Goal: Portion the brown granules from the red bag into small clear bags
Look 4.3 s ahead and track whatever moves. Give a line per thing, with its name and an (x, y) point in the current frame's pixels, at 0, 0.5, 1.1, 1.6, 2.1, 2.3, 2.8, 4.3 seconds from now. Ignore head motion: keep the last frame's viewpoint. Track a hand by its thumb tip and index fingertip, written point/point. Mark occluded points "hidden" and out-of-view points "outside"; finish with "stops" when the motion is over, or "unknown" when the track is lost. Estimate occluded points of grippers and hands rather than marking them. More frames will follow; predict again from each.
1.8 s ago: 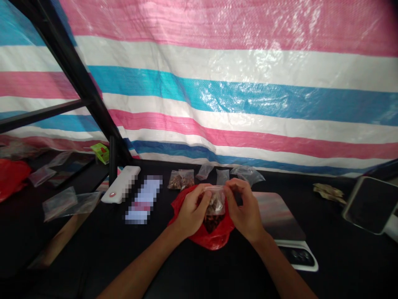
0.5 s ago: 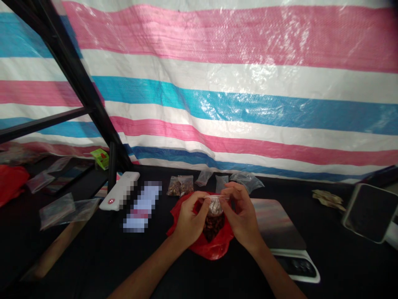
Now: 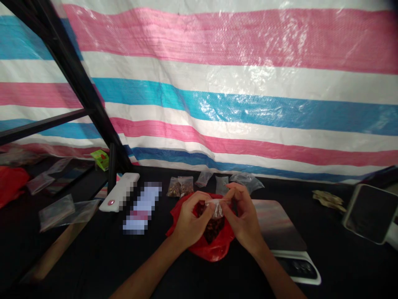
small clear zip bag of granules: (216, 208) (216, 210) (214, 210) (213, 210) (214, 209) (215, 209) (186, 187) (182, 180)
left hand: (213, 202)/(213, 206) (216, 204)/(214, 209) (213, 200)/(213, 201) (214, 200)/(213, 200) (214, 200)/(212, 202) (214, 201)/(213, 202) (182, 177)/(182, 178) (198, 195)/(204, 196)
right hand: (222, 200)/(226, 187) (219, 202)/(222, 186) (219, 200)/(221, 185) (217, 200)/(220, 186) (218, 200)/(220, 186) (219, 200)/(223, 187) (231, 193)/(229, 182) (204, 195)/(201, 185)

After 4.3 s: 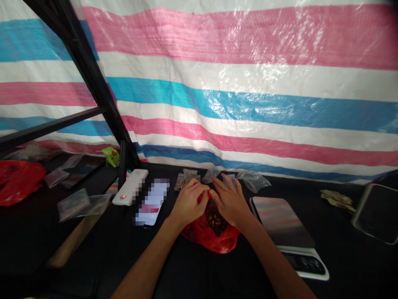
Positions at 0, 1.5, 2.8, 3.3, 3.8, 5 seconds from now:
small clear zip bag: (211, 174) (209, 189) (205, 200) (203, 199) hidden (209, 200)
small clear plastic scoop cup: hidden hidden (228, 210) (227, 212) (221, 212) (221, 200)
red plastic bag of brown granules: (213, 228) (213, 228) (223, 216) (224, 219) (224, 221) (226, 223)
left hand: (207, 191)/(212, 193) (210, 194)/(211, 176) (202, 208)/(205, 204) (212, 207)/(206, 199) unknown
right hand: (212, 192)/(209, 183) (222, 203)/(216, 198) (234, 218)/(225, 212) (229, 219)/(222, 210) (222, 219)/(216, 210) (220, 208)/(216, 198)

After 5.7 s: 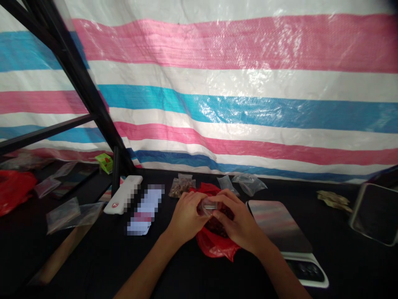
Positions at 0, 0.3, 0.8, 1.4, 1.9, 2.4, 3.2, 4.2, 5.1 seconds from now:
small clear zip bag: (202, 207) (202, 208) (198, 202) (199, 205) (194, 200) (198, 201) (202, 207) (195, 201) (188, 193)
small clear plastic scoop cup: (211, 205) (209, 206) (218, 199) (216, 211) (214, 210) (212, 204) (209, 202) (221, 218) (211, 207)
red plastic bag of brown granules: (215, 232) (215, 232) (215, 232) (216, 227) (215, 224) (216, 228) (216, 228) (216, 225) (215, 223)
left hand: (211, 212)/(210, 205) (207, 209)/(209, 205) (200, 199)/(199, 202) (201, 209)/(201, 205) (202, 200)/(198, 200) (198, 201)/(198, 199) (207, 206)/(206, 206) (205, 213)/(199, 200) (195, 196)/(190, 191)
right hand: (214, 210)/(208, 204) (212, 212)/(203, 203) (223, 201)/(215, 195) (226, 213)/(215, 207) (220, 217)/(213, 209) (221, 210)/(214, 203) (219, 204)/(208, 194) (232, 221)/(222, 216) (221, 218)/(211, 209)

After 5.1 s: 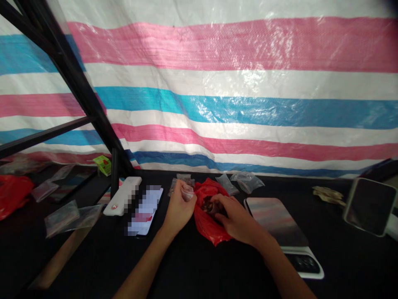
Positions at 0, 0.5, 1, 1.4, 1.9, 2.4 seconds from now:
small clear zip bag: (187, 193) (201, 205) (202, 205) (203, 207) (186, 195) (195, 203)
small clear plastic scoop cup: (210, 205) (210, 200) (209, 198) (209, 196) (221, 194) (214, 203)
left hand: (195, 195)/(189, 191) (205, 209)/(208, 200) (211, 205)/(208, 200) (216, 206)/(213, 197) (201, 190)/(200, 195) (202, 208)/(202, 203)
right hand: (220, 216)/(211, 207) (218, 205)/(209, 196) (221, 203)/(210, 194) (224, 205)/(212, 195) (228, 198)/(219, 191) (222, 206)/(214, 199)

